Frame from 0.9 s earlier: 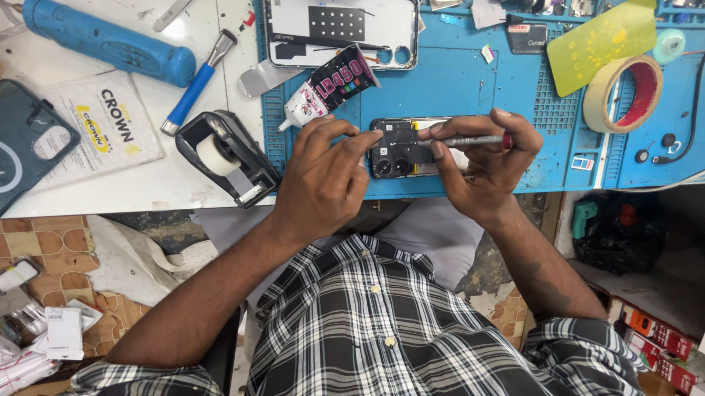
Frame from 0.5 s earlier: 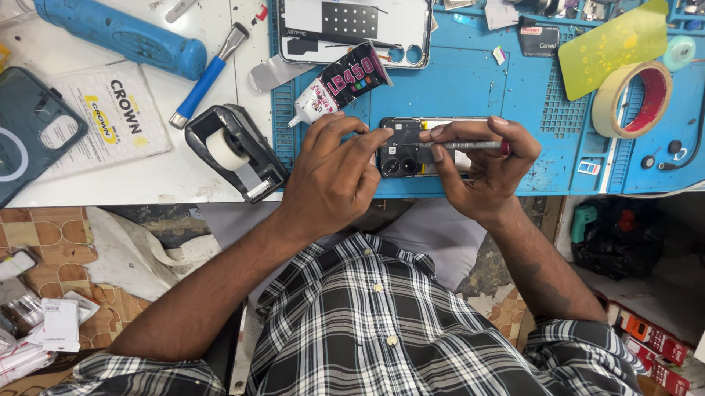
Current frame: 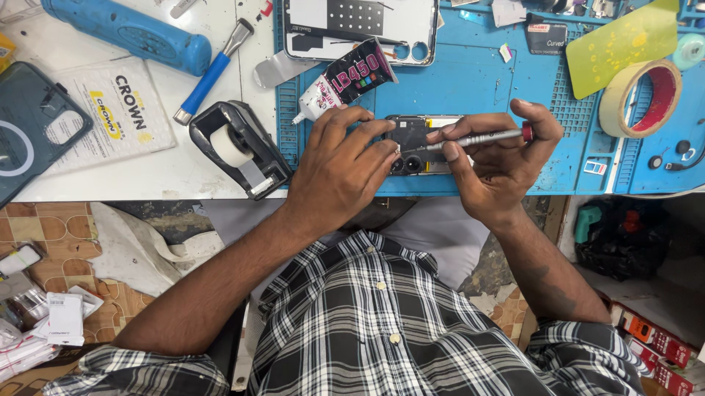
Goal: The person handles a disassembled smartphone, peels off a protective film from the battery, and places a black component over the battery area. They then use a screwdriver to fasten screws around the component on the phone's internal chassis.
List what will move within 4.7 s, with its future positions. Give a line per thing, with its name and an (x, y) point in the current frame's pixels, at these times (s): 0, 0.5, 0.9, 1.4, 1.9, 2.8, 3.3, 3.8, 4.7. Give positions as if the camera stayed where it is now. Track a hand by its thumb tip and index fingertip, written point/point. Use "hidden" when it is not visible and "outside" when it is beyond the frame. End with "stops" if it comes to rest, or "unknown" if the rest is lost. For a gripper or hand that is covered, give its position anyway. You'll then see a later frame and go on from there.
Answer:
silver precision screwdriver with red cap: (471, 141) (475, 140) (474, 138) (464, 141) (463, 142) hidden hidden hidden (443, 126)
left hand: (392, 163)/(391, 144) (397, 168)/(394, 137) (391, 157)/(388, 142) (384, 152)/(386, 133) (386, 153)/(386, 136) (384, 146)/(386, 127) (383, 146)/(383, 131) (358, 156)/(368, 124) (361, 195)/(369, 169)
right hand: (451, 143)/(513, 106) (452, 143)/(515, 109) (453, 141)/(514, 102) (445, 144)/(499, 105) (444, 145)/(497, 106) (419, 163)/(442, 146) (413, 155)/(429, 142) (413, 158)/(435, 144) (421, 134)/(440, 97)

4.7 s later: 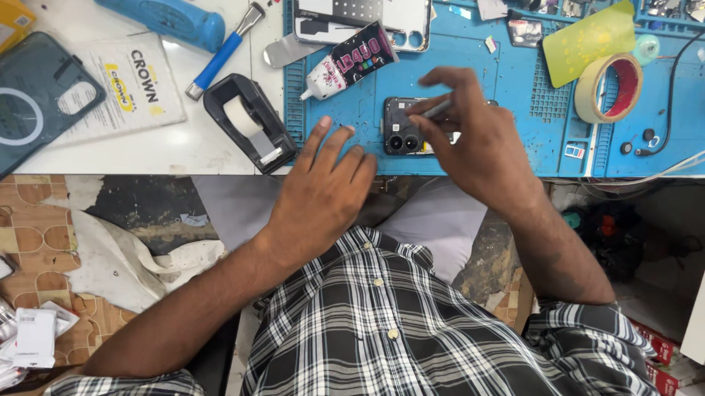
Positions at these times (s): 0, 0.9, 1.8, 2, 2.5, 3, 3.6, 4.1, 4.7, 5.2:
silver precision screwdriver with red cap: (436, 110) (456, 107) (450, 117) (452, 117) (444, 134) (444, 134) (462, 121) (451, 105) (450, 104) hidden
left hand: (360, 180)/(367, 155) (387, 184)/(380, 146) (388, 183)/(378, 147) (387, 178)/(377, 144) (384, 164)/(379, 148) (380, 163)/(376, 150) (380, 163)/(376, 142) (382, 167)/(382, 149) (382, 167)/(380, 149) (376, 163)/(382, 145)
right hand: (416, 120)/(434, 82) (436, 108)/(483, 69) (427, 120)/(471, 78) (430, 122)/(475, 82) (428, 142)/(470, 96) (428, 142)/(470, 96) (442, 125)/(495, 83) (428, 105)/(479, 59) (425, 108)/(475, 63) (408, 152)/(410, 128)

